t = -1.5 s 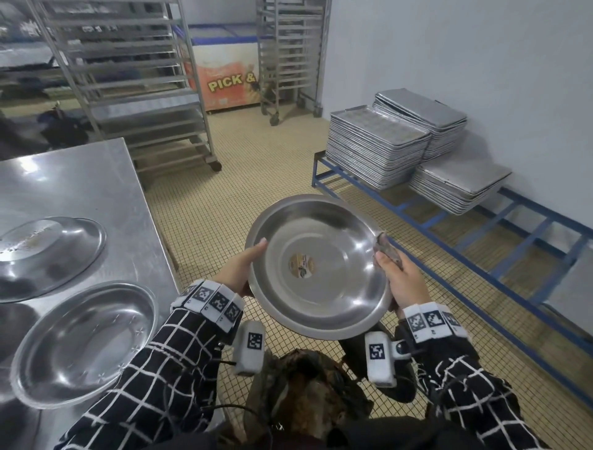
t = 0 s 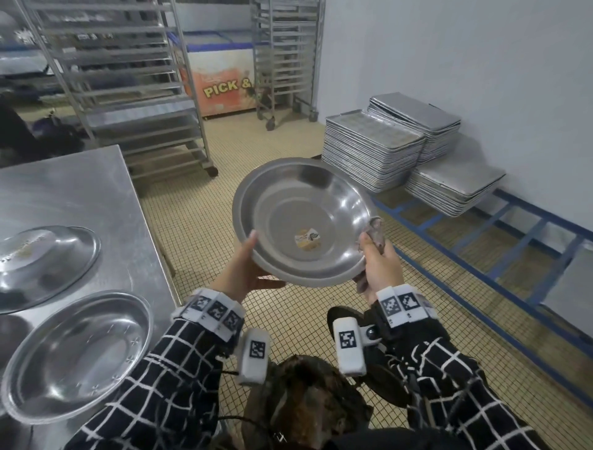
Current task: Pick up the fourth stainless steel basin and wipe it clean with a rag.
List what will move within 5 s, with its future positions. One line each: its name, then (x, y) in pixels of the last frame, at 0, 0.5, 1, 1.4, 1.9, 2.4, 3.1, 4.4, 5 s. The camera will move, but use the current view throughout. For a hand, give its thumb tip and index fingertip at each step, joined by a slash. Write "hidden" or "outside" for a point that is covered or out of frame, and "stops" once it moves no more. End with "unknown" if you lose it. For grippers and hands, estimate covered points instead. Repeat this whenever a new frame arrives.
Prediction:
stainless steel basin with sticker: (306, 221) (298, 219) (287, 239) (297, 221) (291, 219) (292, 217) (281, 224) (6, 346) outside
small gray-brown rag: (374, 233) (365, 236) (363, 224) (365, 234) (369, 222) (364, 225) (344, 251) (57, 376) outside
left hand: (255, 230)/(281, 237) (282, 247)/(295, 258) (236, 232)/(254, 238) (258, 230)/(277, 240) (236, 222)/(258, 226) (242, 219)/(268, 226) (221, 244)/(216, 226) outside outside
right hand: (359, 234)/(357, 237) (349, 237)/(350, 240) (353, 228)/(351, 231) (350, 236)/(349, 239) (357, 221)/(358, 225) (347, 227)/(349, 230) (327, 253)/(332, 254) (9, 406)/(57, 374) outside

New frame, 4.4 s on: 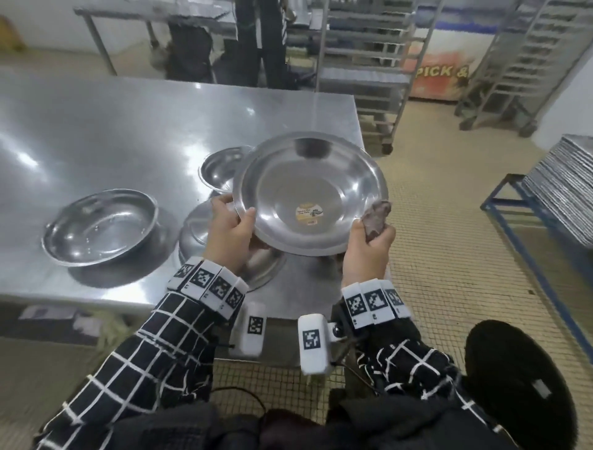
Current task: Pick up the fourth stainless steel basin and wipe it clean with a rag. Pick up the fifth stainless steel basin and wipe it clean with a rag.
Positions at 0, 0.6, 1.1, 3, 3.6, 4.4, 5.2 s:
stainless steel basin with sticker: (310, 193) (167, 151) (145, 148) (174, 155) stops
smaller stainless steel basin with sticker: (300, 159) (300, 159) (300, 159) (300, 159) (311, 161) (339, 163) (404, 170)
small gray-brown rag: (375, 218) (225, 150) (186, 134) (332, 147) (338, 146) (375, 151) (468, 165)
left hand: (248, 208)/(234, 198) (103, 157)/(99, 150) (103, 169)/(97, 164) (272, 145)/(268, 150) (295, 154)/(284, 155) (323, 139)/(314, 153) (366, 141)/(365, 148)
right hand: (354, 218)/(368, 218) (207, 155)/(225, 153) (181, 144)/(188, 148) (332, 144)/(331, 144) (339, 147)/(340, 155) (378, 149)/(373, 155) (479, 171)/(474, 178)

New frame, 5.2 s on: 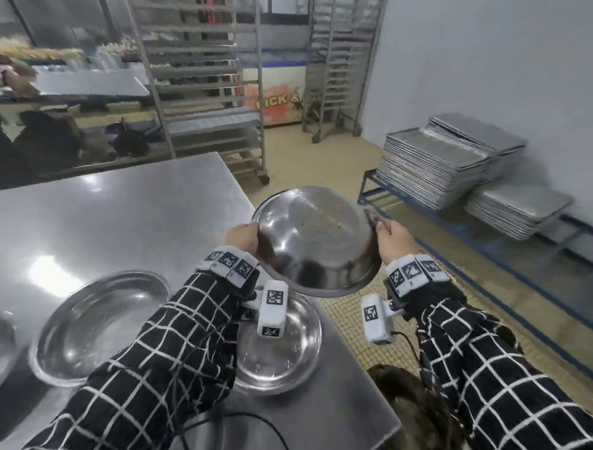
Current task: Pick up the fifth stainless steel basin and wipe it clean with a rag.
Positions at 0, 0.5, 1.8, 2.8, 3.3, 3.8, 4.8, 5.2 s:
smaller stainless steel basin with sticker: (316, 240) (438, 290) (435, 289) (460, 278) (448, 270) (440, 269) (481, 302) (457, 303)
small gray-brown rag: (373, 219) (511, 279) (451, 256) (466, 245) (459, 276) (482, 272) (465, 265) (488, 284)
left hand: (264, 224)/(267, 234) (378, 259)/(369, 270) (391, 269)/(397, 276) (420, 254)/(428, 257) (404, 252)/(420, 260) (397, 247)/(407, 253) (445, 263)/(447, 278) (434, 259)/(432, 280)
right hand: (388, 225)/(382, 228) (525, 286)/(517, 289) (458, 257)/(447, 245) (475, 268)/(464, 242) (459, 303)/(449, 275) (476, 295)/(480, 266) (470, 280)/(461, 264) (497, 286)/(488, 277)

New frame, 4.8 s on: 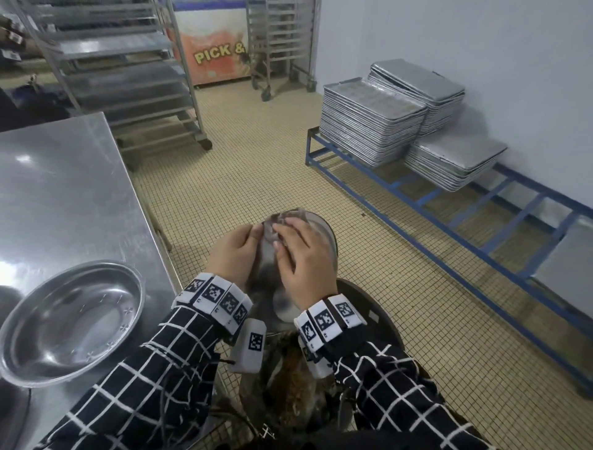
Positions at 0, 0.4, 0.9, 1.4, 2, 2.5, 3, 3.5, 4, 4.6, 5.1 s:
smaller stainless steel basin with sticker: (293, 264) (281, 266) (282, 256) (289, 266) (288, 282) (289, 271) (283, 265) (287, 262) (290, 285) (290, 271) (279, 260)
small gray-brown rag: (281, 225) (329, 242) (306, 200) (352, 239) (308, 225) (315, 222) (303, 221) (346, 233) (316, 231) (300, 223) (308, 224)
left hand: (259, 224)/(264, 240) (246, 221)/(251, 244) (253, 210)/(257, 237) (240, 229)/(251, 241) (269, 238)/(269, 255) (259, 226)/(268, 247) (254, 224)/(263, 245) (242, 215)/(249, 245) (270, 246)/(271, 241) (255, 223)/(264, 242) (240, 218)/(248, 244)
right hand: (281, 241)/(281, 224) (334, 244)/(333, 235) (300, 216)/(307, 200) (346, 232)/(344, 236) (306, 228)/(307, 225) (314, 240)/(314, 223) (294, 243)/(297, 224) (343, 235)/(339, 231) (314, 233)/(316, 236) (299, 249)/(304, 226) (311, 237)/(311, 217)

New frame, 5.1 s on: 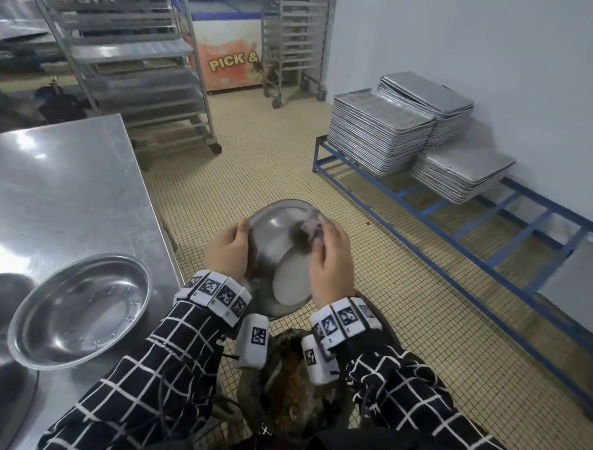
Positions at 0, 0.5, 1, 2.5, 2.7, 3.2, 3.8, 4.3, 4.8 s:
smaller stainless steel basin with sticker: (283, 259) (284, 258) (287, 268) (291, 258) (291, 261) (288, 264) (290, 290) (293, 272) (287, 259)
small gray-brown rag: (311, 225) (322, 213) (347, 237) (281, 225) (302, 209) (355, 254) (297, 237) (330, 231) (304, 217)
left hand: (246, 217)/(253, 243) (247, 210)/(258, 234) (242, 235)/(246, 237) (257, 219)/(267, 241) (257, 220)/(264, 241) (233, 231)/(244, 240) (277, 246)/(278, 255) (258, 229)/(261, 249) (254, 223)/(262, 244)
right hand: (314, 238)/(315, 220) (322, 224)/(326, 218) (341, 233)/(340, 237) (282, 242)/(287, 220) (298, 226)/(306, 211) (351, 249)/(350, 249) (299, 241)/(300, 236) (328, 245)/(329, 237) (300, 235)/(305, 223)

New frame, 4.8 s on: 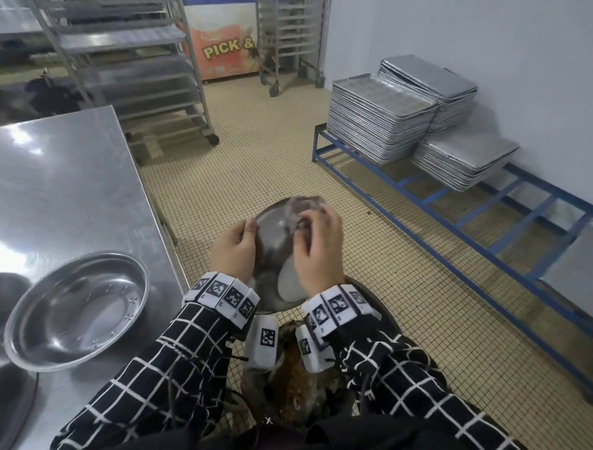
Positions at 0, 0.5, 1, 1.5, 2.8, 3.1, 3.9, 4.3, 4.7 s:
smaller stainless steel basin with sticker: (286, 254) (290, 250) (295, 241) (300, 228) (286, 193) (273, 191) (280, 181) (298, 185) (293, 176)
small gray-brown rag: (303, 210) (345, 237) hidden hidden (261, 223) (280, 255) (281, 262) (274, 235) (273, 234)
left hand: (252, 218)/(260, 240) (243, 213)/(249, 242) (253, 228)/(249, 217) (256, 236)/(263, 248) (246, 215)/(251, 223) (233, 210)/(239, 218) (246, 211)/(250, 218) (254, 211)/(262, 214) (254, 205)/(258, 205)
right hand: (299, 229)/(305, 216) (344, 241)/(334, 248) (341, 258)/(337, 248) (353, 247)/(356, 233) (269, 243)/(260, 233) (293, 252)/(285, 252) (293, 263)/(286, 253) (277, 259)/(272, 231) (274, 253)/(269, 230)

